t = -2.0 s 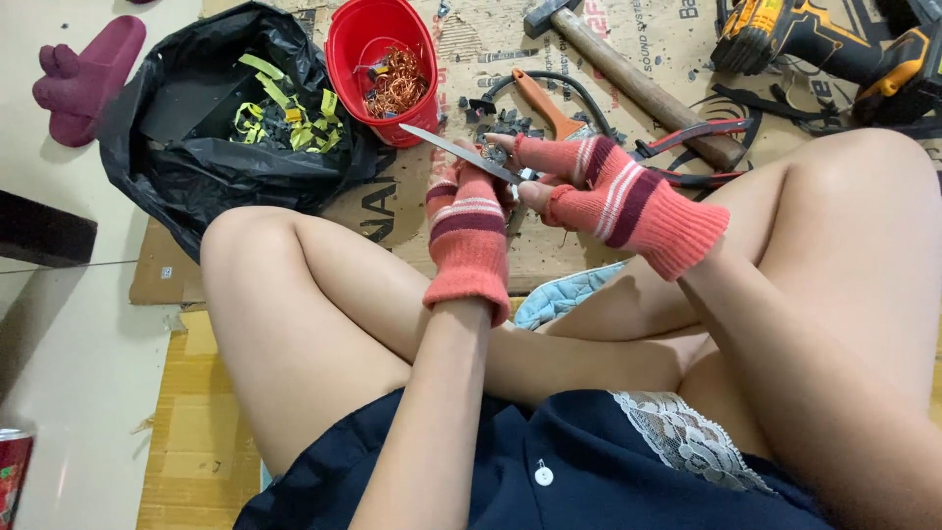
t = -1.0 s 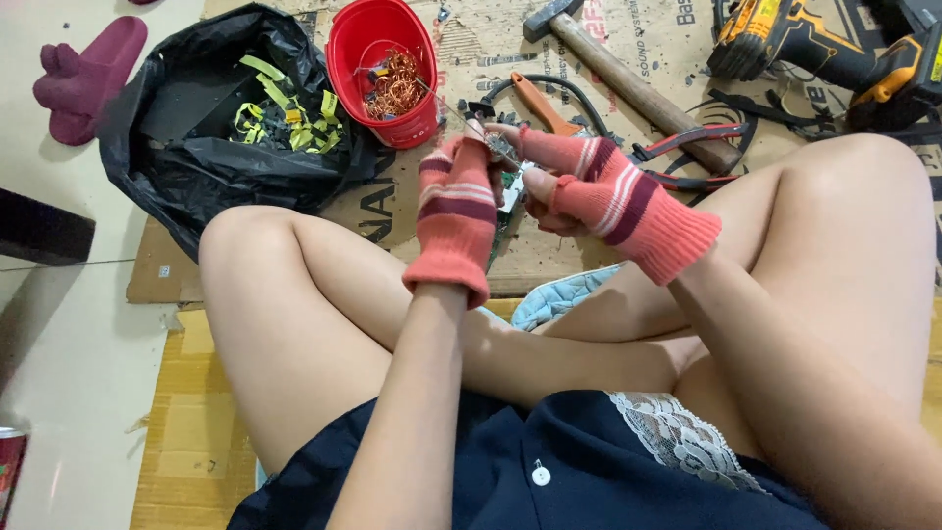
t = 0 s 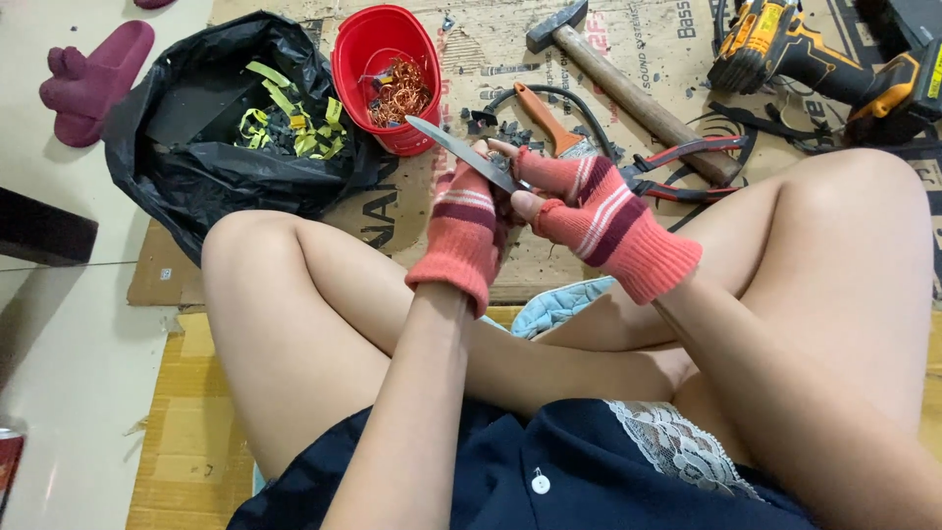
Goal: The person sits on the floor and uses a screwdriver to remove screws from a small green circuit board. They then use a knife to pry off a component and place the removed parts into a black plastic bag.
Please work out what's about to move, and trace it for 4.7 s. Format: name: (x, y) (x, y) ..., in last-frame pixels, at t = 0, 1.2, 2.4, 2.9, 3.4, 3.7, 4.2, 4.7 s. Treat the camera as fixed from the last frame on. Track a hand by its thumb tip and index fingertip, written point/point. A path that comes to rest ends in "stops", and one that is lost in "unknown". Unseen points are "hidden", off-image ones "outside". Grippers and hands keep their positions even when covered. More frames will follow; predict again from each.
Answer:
yellow-handled knife: (474, 158) (481, 148) (551, 119) (487, 135) (491, 132) (484, 143) (489, 129) (491, 128)
left hand: (467, 146)/(478, 160) (469, 131)/(494, 152) (521, 156)/(515, 133) (517, 159)/(506, 133) (507, 145)/(496, 129) (511, 149)/(503, 137) (523, 146)/(512, 131) (521, 149)/(507, 134)
right hand: (514, 199)/(487, 145) (514, 183)/(496, 137) (563, 127)/(535, 135) (538, 180)/(504, 140) (531, 169)/(509, 126) (525, 178)/(507, 129) (530, 172)/(512, 123) (527, 171)/(514, 134)

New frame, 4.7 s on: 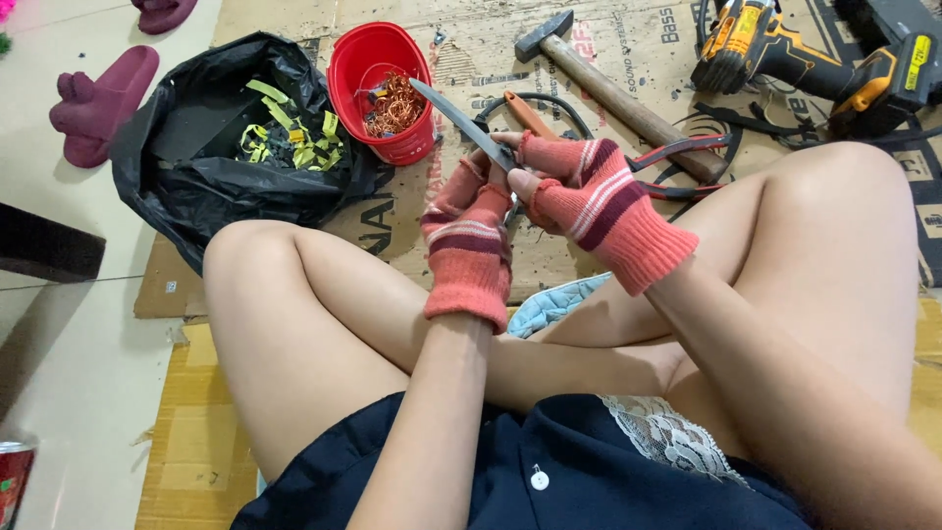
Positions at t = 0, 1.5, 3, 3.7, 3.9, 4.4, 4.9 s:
yellow-handled knife: (477, 134) (463, 164) (458, 166) (455, 166) (458, 167) (454, 175) (445, 167)
left hand: (507, 153)/(494, 139) (465, 171)/(458, 165) (484, 172)/(477, 157) (473, 178)/(472, 169) (478, 170)/(474, 166) (477, 174)/(463, 170) (479, 181)/(464, 183)
right hand: (513, 174)/(500, 139) (488, 197)/(489, 162) (494, 206)/(473, 144) (487, 206)/(468, 162) (492, 203)/(474, 161) (489, 213)/(474, 181) (473, 210)/(459, 218)

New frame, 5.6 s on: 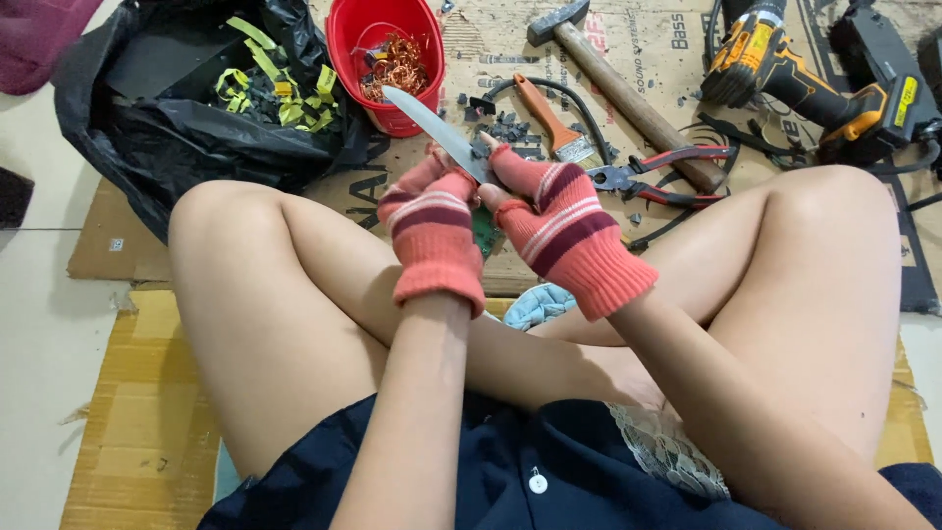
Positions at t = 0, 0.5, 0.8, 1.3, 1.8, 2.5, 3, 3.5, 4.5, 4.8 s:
yellow-handled knife: (450, 141) (477, 127) (463, 143) (450, 142) (455, 148) (465, 147) (460, 161) (462, 164) (541, 144) (553, 129)
left hand: (475, 156)/(458, 141) (490, 159)/(474, 148) (473, 150)/(453, 146) (474, 180)/(467, 161) (479, 195)/(475, 181) (480, 183)/(477, 170) (476, 186)/(467, 168) (473, 197)/(478, 184) (498, 176)/(503, 164) (500, 169)/(507, 161)
right hand: (478, 189)/(474, 170) (500, 181)/(484, 162) (496, 193)/(481, 166) (475, 202)/(465, 196) (479, 199)/(472, 208) (487, 198)/(487, 187) (488, 206)/(480, 172) (494, 211)/(486, 174) (552, 159)/(536, 178) (566, 167)/(579, 139)

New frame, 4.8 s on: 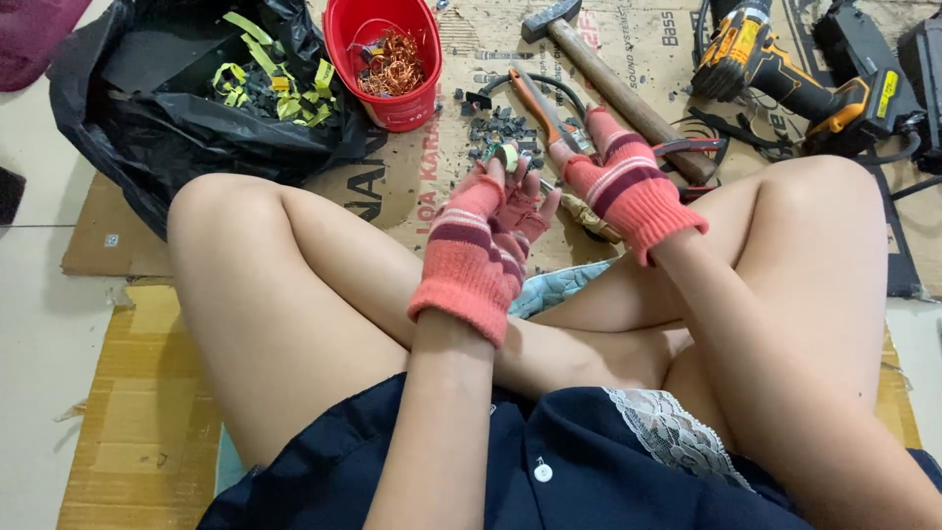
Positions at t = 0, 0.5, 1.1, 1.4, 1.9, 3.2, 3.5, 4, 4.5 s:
yellow-handled knife: (551, 122) (547, 98) (541, 95) (547, 99) (556, 116) (574, 110) (516, 105) stops
small taped coil component: (508, 156) (517, 142) (518, 148) (520, 154) (512, 153) (510, 133) (517, 159) (528, 166) (524, 175)
left hand: (500, 159)/(506, 153) (515, 143)/(521, 132) (516, 143)/(522, 130) (525, 157)/(527, 149) (510, 142)/(508, 142) (505, 131)/(496, 124) (534, 154)/(527, 144) (542, 168)/(534, 152) (520, 191)/(525, 173)
right hand: (564, 159)/(576, 133) (561, 145)/(559, 129) (530, 153)/(535, 144) (530, 161)/(531, 155) (528, 164)/(528, 162) (585, 140)/(603, 108) (548, 142)/(542, 130) (538, 178)/(527, 190) (543, 172)/(535, 197)

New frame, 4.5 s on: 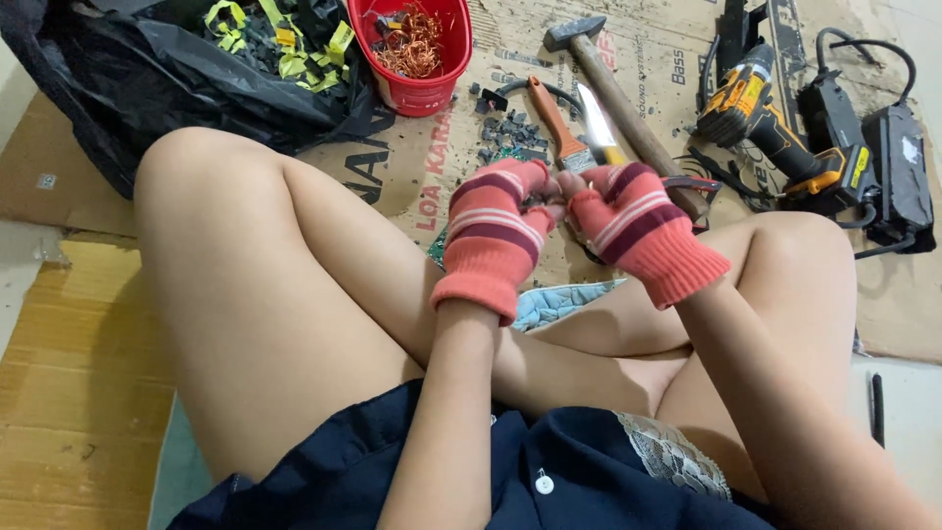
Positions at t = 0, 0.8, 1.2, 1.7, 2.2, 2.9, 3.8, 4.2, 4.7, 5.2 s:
small taped coil component: (555, 193) (458, 126) (516, 137) (532, 158) (540, 163) (544, 163) (463, 152) (450, 158) (434, 167) (417, 175)
left hand: (550, 208)/(556, 190) (443, 119)/(443, 126) (505, 124)/(510, 117) (511, 150)/(513, 148) (524, 154)/(528, 153) (524, 159)/(532, 157) (487, 147)/(479, 142) (481, 169)/(481, 163) (435, 146)/(431, 140) (414, 189)/(424, 152)
right hand: (574, 192)/(559, 216) (542, 242)/(527, 231) (557, 152)/(547, 170) (542, 162)/(551, 158) (550, 162)/(564, 180) (561, 167)/(561, 166) (535, 256)/(533, 244) (511, 294)/(506, 279) (497, 178)/(500, 175) (276, 32)/(273, 30)

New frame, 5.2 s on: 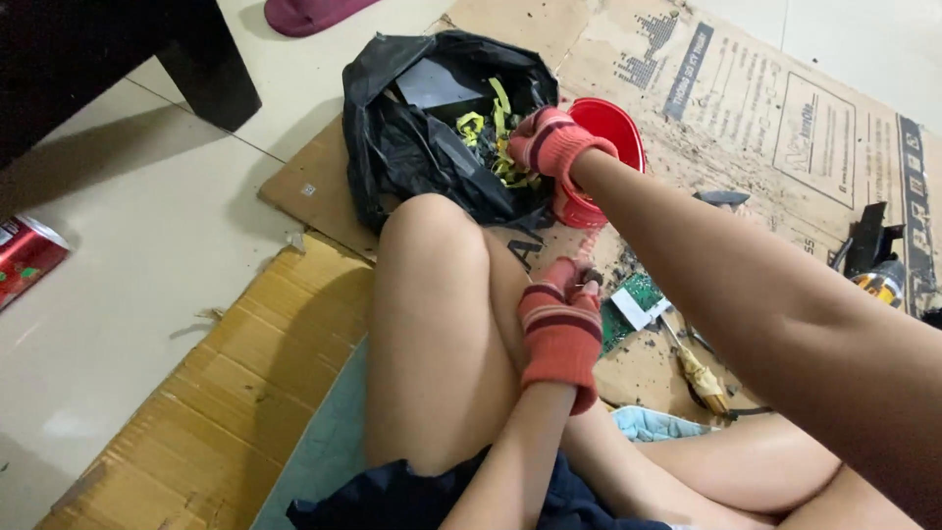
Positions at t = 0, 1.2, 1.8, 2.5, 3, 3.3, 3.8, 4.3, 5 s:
small taped coil component: (587, 280) (592, 276) (592, 279) (592, 281) (591, 278) (588, 280) (590, 280) (594, 281) (617, 296)
green circuit board: (629, 309) (629, 309) (629, 309) (629, 309) (629, 309) (629, 309) (629, 309) (629, 309) (613, 335)
left hand: (583, 289)/(598, 264) (592, 285)/(604, 264) (597, 285)/(603, 267) (598, 282)/(601, 264) (596, 286)/(604, 266) (595, 289)/(604, 267) (595, 285)/(601, 265) (613, 283)/(612, 273) (635, 314)/(622, 289)
right hand: (512, 148)/(505, 143) (494, 132)/(502, 129) (499, 133)/(512, 126) (501, 122)/(507, 124) (498, 134)/(501, 123) (518, 143)/(509, 135) (494, 103)/(498, 102) (691, 269)/(693, 263) (641, 329)/(618, 289)

